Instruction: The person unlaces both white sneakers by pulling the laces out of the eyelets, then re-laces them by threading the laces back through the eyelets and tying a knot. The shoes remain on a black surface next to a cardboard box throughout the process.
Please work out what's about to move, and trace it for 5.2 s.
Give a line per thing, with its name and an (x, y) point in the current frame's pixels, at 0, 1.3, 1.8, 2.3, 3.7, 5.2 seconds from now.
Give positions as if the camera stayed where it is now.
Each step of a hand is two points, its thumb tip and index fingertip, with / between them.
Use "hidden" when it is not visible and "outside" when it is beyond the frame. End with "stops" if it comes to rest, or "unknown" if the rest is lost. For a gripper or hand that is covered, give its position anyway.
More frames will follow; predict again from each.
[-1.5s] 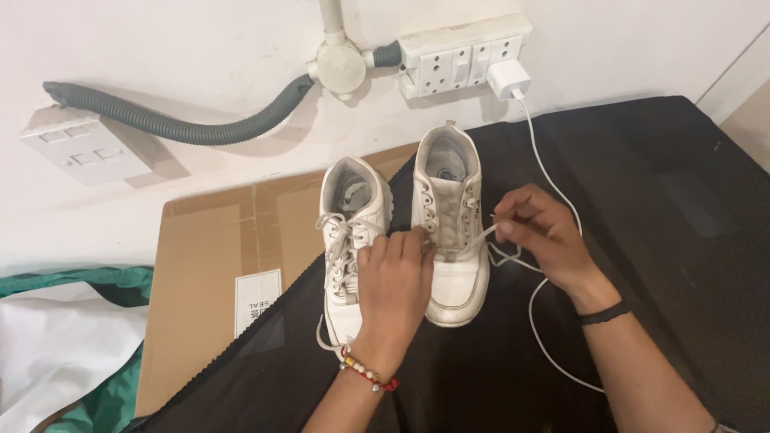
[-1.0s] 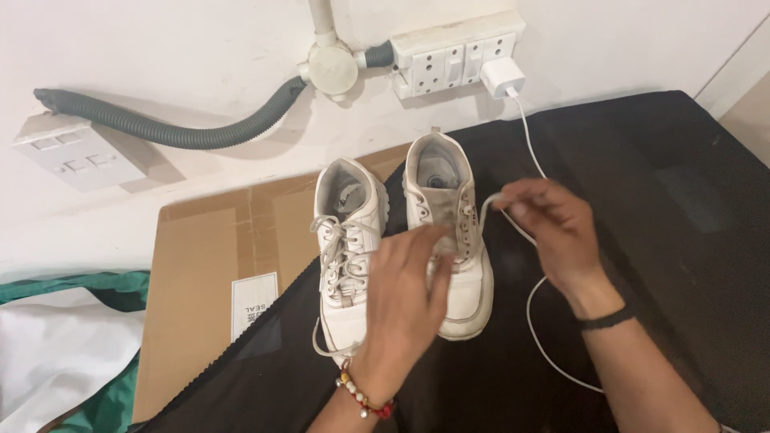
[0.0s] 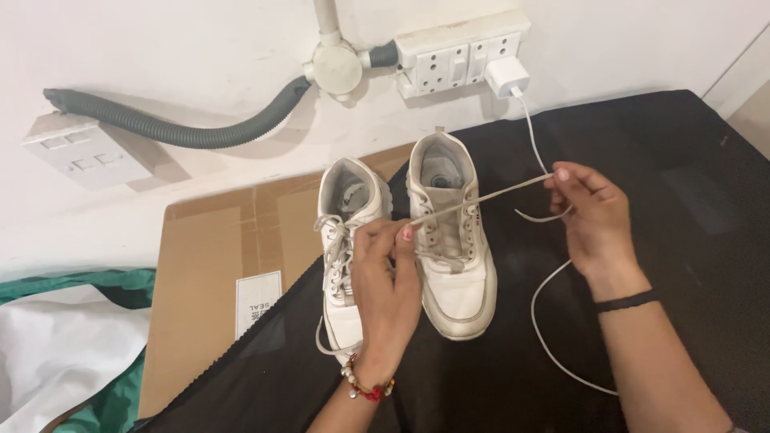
white sneaker: (451, 236) (451, 236) (459, 230) (461, 219) (456, 229) (460, 233)
white shoelace: (475, 201) (459, 239) (457, 259) (464, 258) (462, 264) (477, 257)
left hand: (408, 230)/(413, 222) (461, 247)/(460, 219) (437, 233)/(447, 208) (450, 245)/(459, 236) (450, 263)/(459, 250) (433, 261)/(429, 243)
right hand: (560, 174)/(554, 167) (479, 240)/(475, 215) (486, 265)/(459, 246) (482, 264)/(470, 249) (479, 262)/(480, 251) (526, 203)/(533, 197)

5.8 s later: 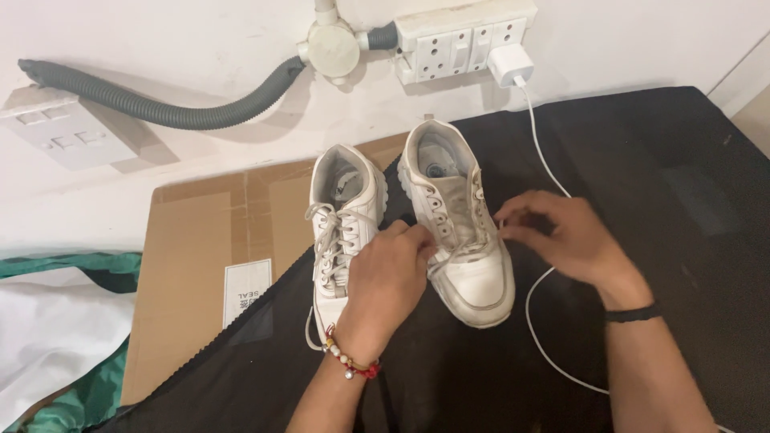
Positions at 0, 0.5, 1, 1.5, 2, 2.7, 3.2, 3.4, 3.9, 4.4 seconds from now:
white shoelace: (462, 251) (454, 253) (483, 237) (486, 235) (467, 248) (487, 235) (492, 240) (493, 241) (476, 231) (458, 234)
left hand: (430, 248)/(428, 246) (436, 251)/(423, 244) (410, 244)/(404, 243) (420, 240)/(405, 242) (466, 266)/(455, 245) (435, 243)/(427, 236) (428, 244)/(425, 243) (418, 233)/(417, 225) (454, 240)/(451, 232) (373, 204)/(383, 186)
right hand: (507, 234)/(501, 218) (475, 254)/(475, 243) (544, 202)/(546, 200) (547, 191)/(555, 189) (471, 234)/(484, 205) (540, 183)/(551, 172) (537, 182)/(554, 170) (545, 176)/(537, 167) (538, 205)/(534, 200) (550, 180)/(557, 170)

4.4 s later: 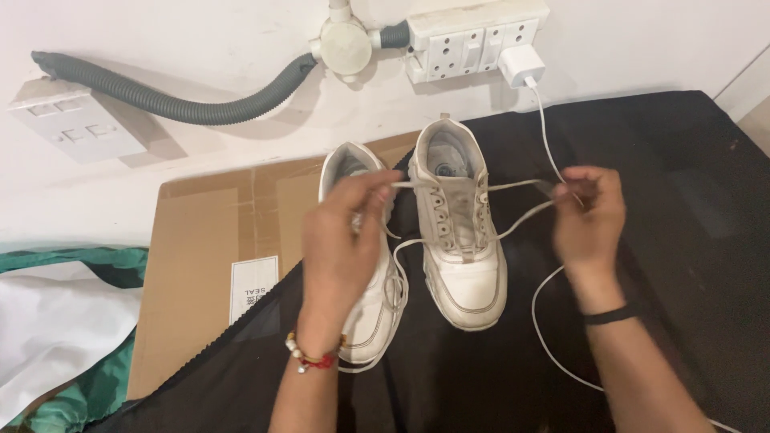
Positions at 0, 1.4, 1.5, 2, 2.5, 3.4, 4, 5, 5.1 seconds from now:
white shoelace: (469, 229) (479, 235) (478, 235) (457, 245) (452, 244) (449, 246) (448, 246) (406, 233) (417, 245)
left hand: (387, 196)/(398, 178) (471, 227)/(428, 208) (468, 230)/(425, 215) (444, 226)/(429, 223) (442, 227)/(434, 225) (436, 238)/(438, 226) (427, 229)/(434, 221) (161, 220)/(155, 218) (231, 185)/(216, 175)
right hand: (561, 177)/(569, 167) (486, 216)/(479, 204) (486, 217)/(474, 203) (465, 224)/(459, 212) (462, 231)/(457, 220) (460, 237)/(455, 225) (462, 229)/(485, 166) (498, 212)/(463, 208) (496, 214)/(461, 211)

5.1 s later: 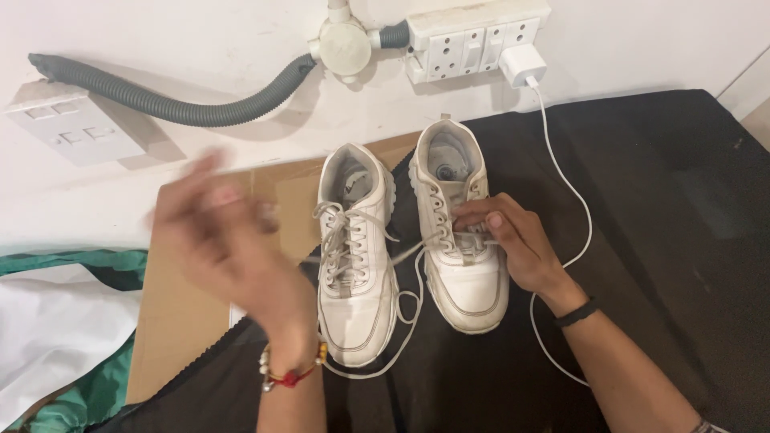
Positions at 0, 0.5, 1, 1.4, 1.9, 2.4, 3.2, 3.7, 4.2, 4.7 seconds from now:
white shoelace: (415, 247) (449, 246) (434, 231) (429, 238) (449, 248) (448, 248) (435, 230) (434, 238) (454, 247) (449, 256)
left hand: (227, 188)/(211, 177) (434, 240)/(429, 236) (375, 181)/(372, 180) (408, 196)/(386, 178) (433, 235)/(430, 231) (440, 234)/(436, 234) (438, 231)/(416, 216) (445, 244)/(431, 240) (439, 213)/(431, 219) (435, 208)/(433, 219)
right hand: (495, 215)/(460, 211) (482, 221)/(458, 212) (486, 222)/(460, 213) (482, 226)/(469, 216) (481, 220)/(465, 194) (484, 233)/(462, 202) (483, 232)/(462, 204) (479, 246)/(460, 202) (457, 288)/(452, 205) (453, 265)/(452, 235)

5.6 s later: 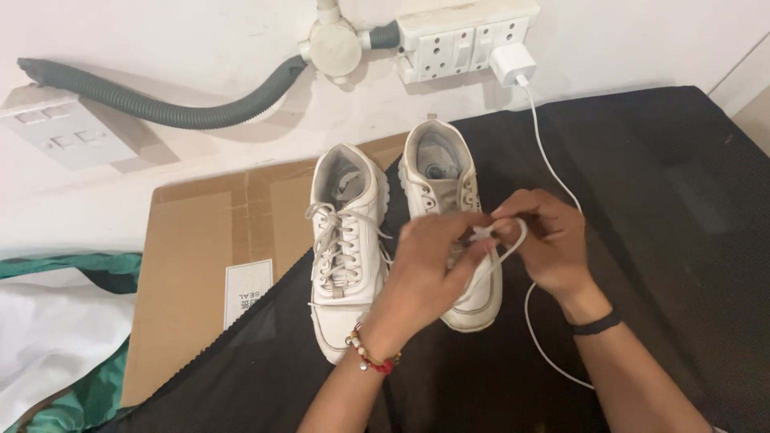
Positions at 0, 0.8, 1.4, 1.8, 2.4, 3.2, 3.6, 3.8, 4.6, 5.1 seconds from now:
white sneaker: (448, 216) (448, 216) (447, 222) (453, 227) stops
white shoelace: (496, 247) (490, 209) (467, 235) (447, 233) (456, 232) (464, 248) (464, 246) (464, 242) (509, 217) (492, 220)
left hand: (488, 245)/(481, 222) (429, 214)/(423, 182) (481, 262)/(490, 247) (406, 210)/(432, 213) (448, 211)/(446, 202) (452, 225)/(455, 214) (461, 234)/(462, 228) (460, 236)/(462, 228) (460, 228)/(463, 220) (420, 235)/(416, 208)
right hand: (499, 225)/(501, 218) (617, 162)/(573, 182) (471, 256)/(464, 243) (448, 264)/(455, 257) (492, 207)/(490, 212) (476, 229)/(487, 226) (471, 228)/(482, 226) (475, 228)/(480, 225) (627, 165)/(627, 167) (528, 201)/(527, 198)

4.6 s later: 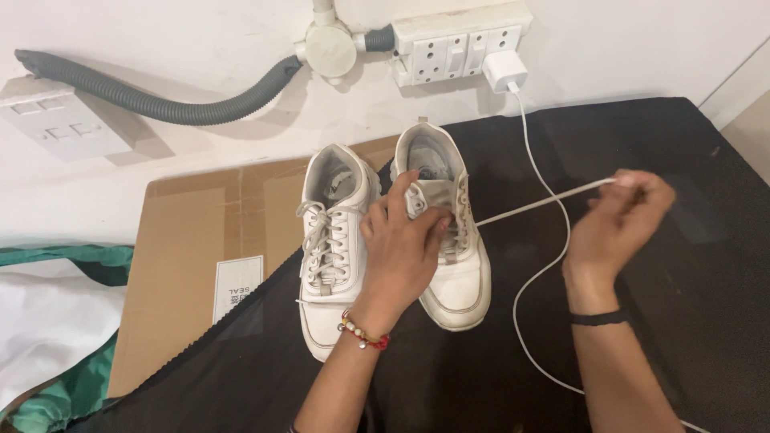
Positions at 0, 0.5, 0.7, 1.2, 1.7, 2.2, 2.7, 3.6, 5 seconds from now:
white shoelace: (493, 219) (476, 221) (488, 221) (474, 223) (465, 231) (473, 214) (469, 232) (496, 243) (507, 272)
left hand: (444, 228)/(448, 220) (404, 233)/(401, 207) (407, 232)/(402, 218) (405, 217)/(402, 224) (421, 231)/(415, 225) (405, 218)/(402, 218) (478, 248)/(469, 208) (464, 274)/(460, 271) (489, 298)/(475, 298)
right hand: (607, 171)/(608, 172) (512, 203)/(511, 200) (612, 165)/(623, 168) (491, 223)/(493, 218) (478, 234)/(475, 229) (528, 199)/(529, 200) (476, 239)/(468, 221) (583, 171)/(588, 150) (574, 173)/(572, 158)

